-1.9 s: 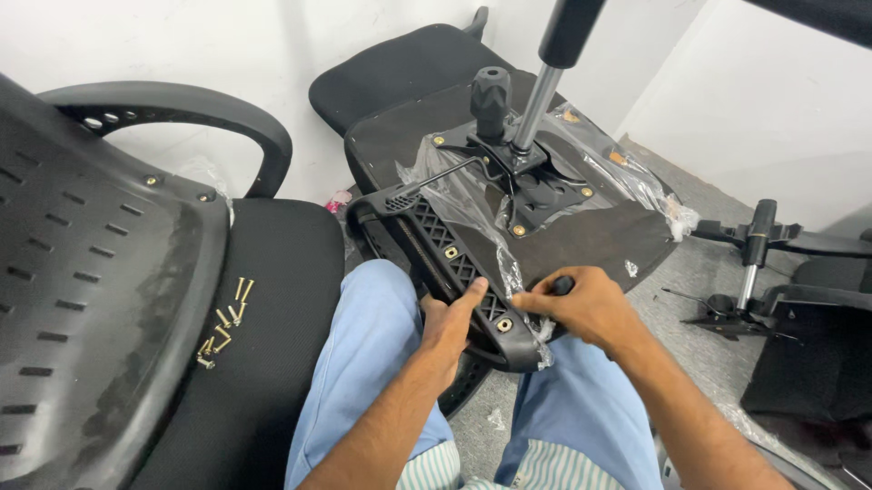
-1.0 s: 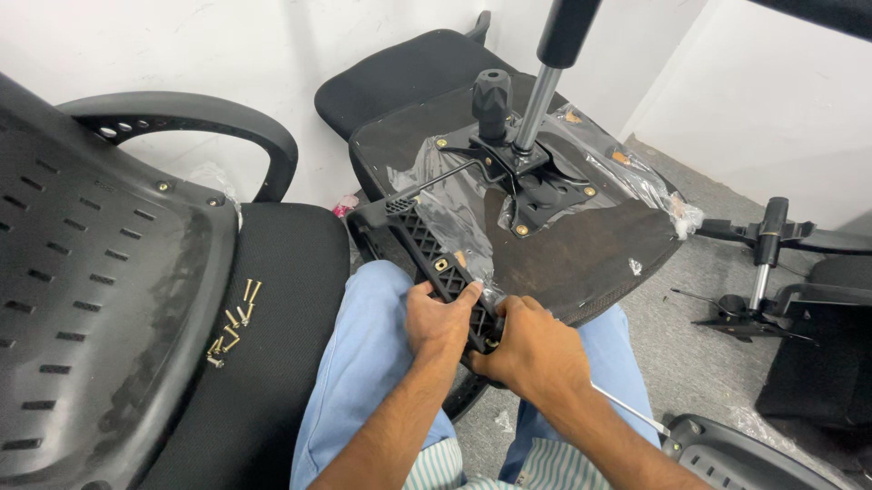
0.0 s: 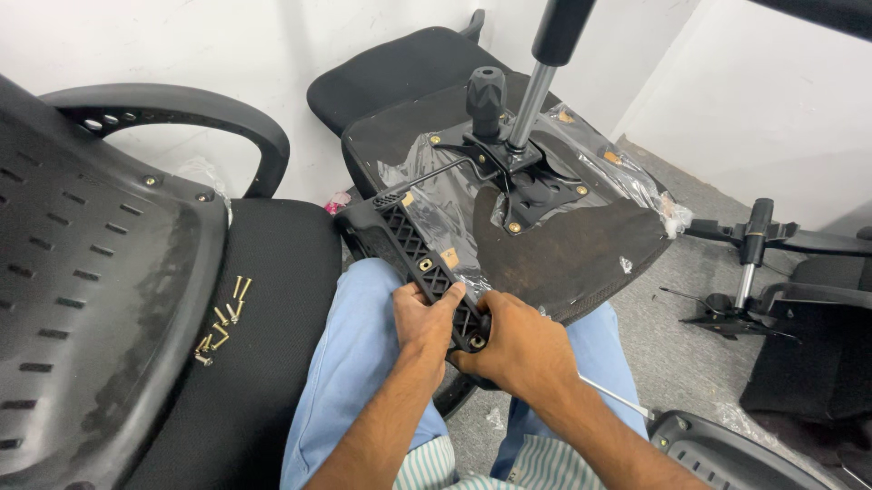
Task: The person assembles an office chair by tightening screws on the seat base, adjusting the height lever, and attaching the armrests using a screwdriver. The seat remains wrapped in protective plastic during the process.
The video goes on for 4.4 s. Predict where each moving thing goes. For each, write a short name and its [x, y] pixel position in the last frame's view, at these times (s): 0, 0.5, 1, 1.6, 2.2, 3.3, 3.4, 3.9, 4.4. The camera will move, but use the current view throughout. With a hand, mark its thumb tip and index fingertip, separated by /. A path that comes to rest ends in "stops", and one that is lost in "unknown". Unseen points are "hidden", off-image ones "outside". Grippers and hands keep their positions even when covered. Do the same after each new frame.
black-handled screwdriver: [580, 378] [570, 366] [555, 359] [497, 306] [624, 421] [552, 405] [553, 406] [558, 402] [561, 393]
black plastic loop armrest: [418, 274] [414, 268] [403, 262] [395, 261] [393, 256] [398, 257] [399, 257] [441, 326] [457, 357]
left hand: [460, 285]/[436, 283] [454, 277]/[439, 275] [439, 271]/[413, 269] [418, 262]/[415, 259] [411, 257]/[400, 253] [401, 258]/[400, 249] [403, 263]/[400, 251] [427, 292]/[421, 295] [455, 326]/[440, 335]
right hand: [458, 364]/[487, 323] [450, 350]/[478, 313] [433, 344]/[463, 295] [471, 309]/[485, 294] [546, 340]/[551, 362] [544, 303]/[543, 320] [546, 302]/[545, 321] [549, 301]/[550, 319] [549, 296]/[549, 313]

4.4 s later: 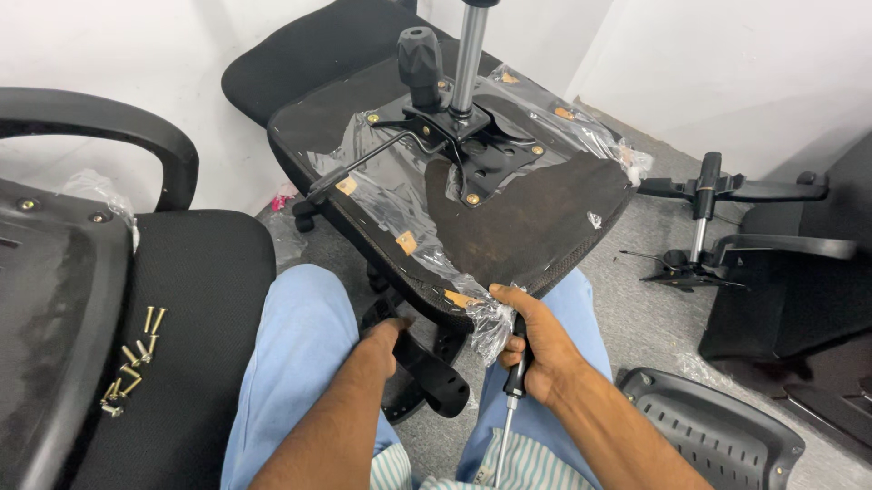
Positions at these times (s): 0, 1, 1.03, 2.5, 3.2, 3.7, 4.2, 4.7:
black chair seat with gas lift and plastic wrap: [463, 177] [461, 181] [461, 182] [442, 190] [443, 190] [430, 186] [426, 177] [419, 194]
black-handled screwdriver: [514, 392] [515, 400] [513, 401] [564, 393] [615, 296] [607, 305] [603, 325] [605, 365]
black plastic loop armrest: [416, 357] [433, 388] stops
left hand: [414, 323]/[401, 332] [369, 253]/[396, 249] [361, 249]/[394, 242] [351, 241]/[354, 256] [379, 261]/[311, 255] [339, 263]/[298, 246] [299, 250]/[263, 236] [266, 241]/[252, 226]
right hand: [494, 289]/[497, 308] [495, 297]/[493, 314] [495, 297]/[493, 314] [480, 305]/[483, 334] [589, 212]/[601, 232] [571, 221]/[586, 243] [559, 235]/[571, 262] [548, 271]/[551, 302]

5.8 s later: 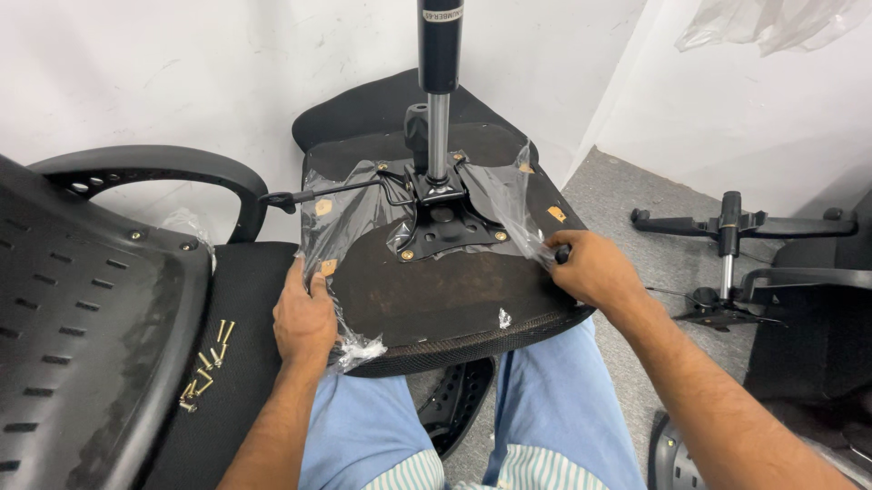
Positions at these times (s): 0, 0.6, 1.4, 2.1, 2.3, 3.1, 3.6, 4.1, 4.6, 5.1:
black chair seat with gas lift and plastic wrap: [446, 234] [445, 233] [438, 225] [438, 213] [438, 214] [428, 206] [428, 202] [431, 202] [418, 213] [419, 241]
black-handled screwdriver: [567, 256] [552, 272] [531, 240] [736, 322] hidden hidden hidden hidden hidden hidden
left hand: [321, 273]/[304, 257] [430, 292]/[430, 267] [461, 336]/[485, 275] [472, 320]/[481, 257] [473, 316]/[483, 258] [454, 304]/[470, 248] [457, 292]/[476, 230] [463, 283]/[487, 217] [430, 312]/[449, 252] [418, 345]/[441, 308]
right hand: [562, 271]/[552, 246] [526, 281]/[538, 244] [510, 253]/[517, 233] [532, 326]/[529, 249] [537, 334]/[531, 246] [541, 301]/[530, 232] [557, 285]/[548, 217] [565, 273]/[563, 203] [529, 313]/[519, 237] [505, 360]/[499, 287]

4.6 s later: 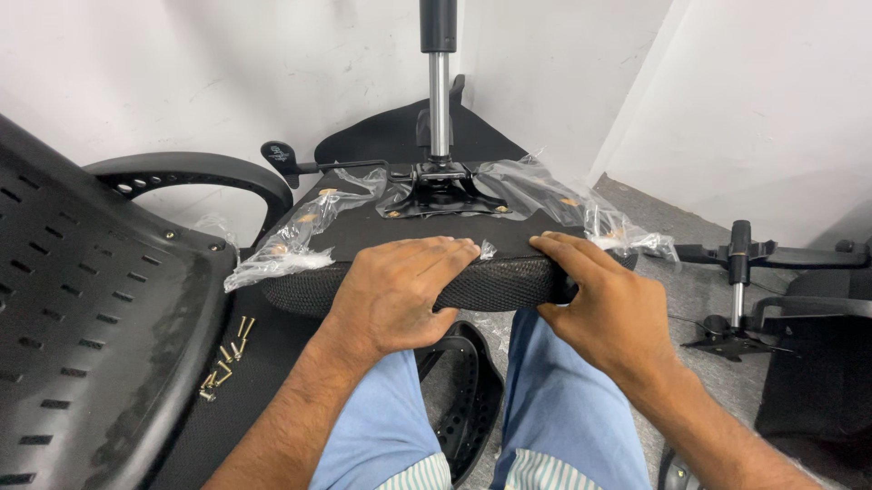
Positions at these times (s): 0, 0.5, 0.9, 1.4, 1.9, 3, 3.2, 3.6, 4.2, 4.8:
black chair seat with gas lift and plastic wrap: [443, 212] [441, 241] [439, 244] [436, 242] [436, 251] [437, 240] [438, 242] [435, 243] [423, 244] [449, 229]
black-handled screwdriver: hidden hidden [652, 338] [623, 285] [607, 297] [609, 347] [614, 341] [647, 317] [594, 284] [609, 317]
left hand: [450, 303]/[470, 246] [437, 339]/[461, 302] [443, 362]/[454, 305] [349, 262]/[337, 244] [314, 257]/[285, 293] [327, 194]/[314, 196] [404, 224]/[401, 214] [496, 297]/[485, 284] [506, 391]/[509, 316] [442, 384]/[468, 311]
right hand: [543, 312]/[535, 238] [520, 359]/[515, 288] [563, 270]/[564, 259] [544, 232]/[573, 258] [547, 235]/[552, 265] [545, 267]/[562, 298] [542, 264]/[562, 295] [564, 242]/[584, 282] [557, 213]/[572, 232] [579, 231]/[589, 251]

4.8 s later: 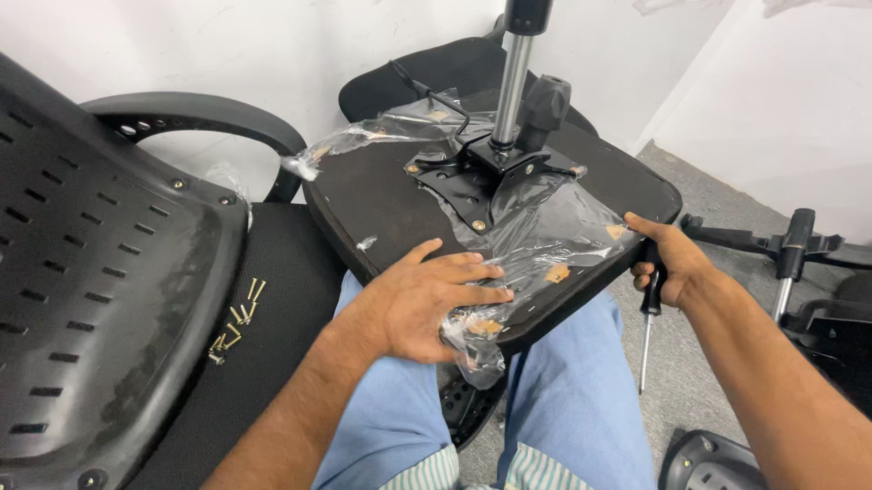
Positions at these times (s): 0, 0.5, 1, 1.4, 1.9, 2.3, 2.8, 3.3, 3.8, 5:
black chair seat with gas lift and plastic wrap: [488, 201] [498, 178] [495, 172] [492, 175] [480, 167] [476, 166] [468, 156] [476, 147] [485, 172] [468, 198]
black-handled screwdriver: [650, 312] [644, 324] [629, 326] [615, 331] [576, 335] [576, 338] [568, 353] [572, 385] [545, 405] [537, 403]
black plastic loop armrest: [469, 406] [469, 406] [469, 406] [469, 406] [469, 406] [469, 406] [469, 406] [469, 406] [493, 291] [498, 294]
left hand: [471, 371]/[506, 296] [398, 309]/[441, 233] [371, 294]/[410, 217] [462, 299]/[485, 224] [423, 274]/[446, 204] [533, 271]/[525, 281] [501, 216]/[505, 228] [486, 221]/[500, 232] [482, 203]/[501, 218] [475, 223]/[493, 235]
right hand: [628, 216]/[636, 239] [613, 223]/[619, 250] [590, 226]/[593, 262] [585, 228]/[583, 261] [552, 228]/[546, 261] [553, 223]/[540, 261] [536, 287]/[538, 286] [543, 363]/[524, 341] [519, 384]/[510, 356] [507, 380]/[516, 347]

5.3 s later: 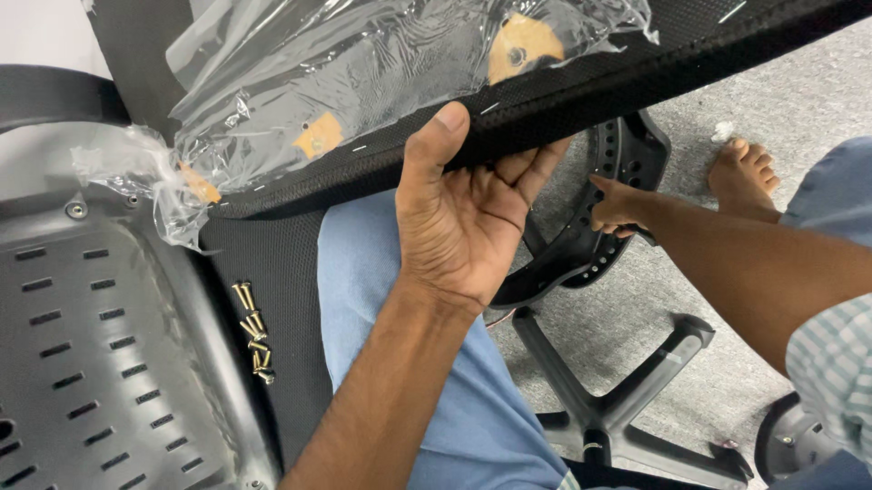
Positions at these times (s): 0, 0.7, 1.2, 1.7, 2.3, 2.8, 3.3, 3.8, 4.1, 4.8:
black chair seat with gas lift and plastic wrap: [409, 65] [323, 116] [294, 126] [287, 126] [332, 122] [373, 89] [328, 54] [269, 2] outside outside
black-handled screwdriver: [646, 237] [608, 214] [630, 187] [634, 197] [640, 272] [664, 297] [697, 332] outside outside hidden
black plastic loop armrest: [572, 218] [554, 202] [552, 190] [552, 187] [556, 202] [542, 222] [597, 253] [765, 207] outside hidden
left hand: [458, 122]/[507, 118] [361, 139]/[422, 134] [326, 153]/[389, 142] [319, 151]/[387, 141] [366, 138]/[431, 127] [401, 139]/[446, 135] [377, 136]/[427, 116] [377, 125]/[417, 100] [395, 128]/[436, 105] [395, 126]/[441, 111]
right hand: [595, 227]/[593, 175] [568, 173]/[586, 168] [576, 157]/[598, 152] [569, 153]/[600, 146] [577, 171]/[609, 158] [583, 215]/[607, 201] [622, 224]/[652, 236] outside outside unknown

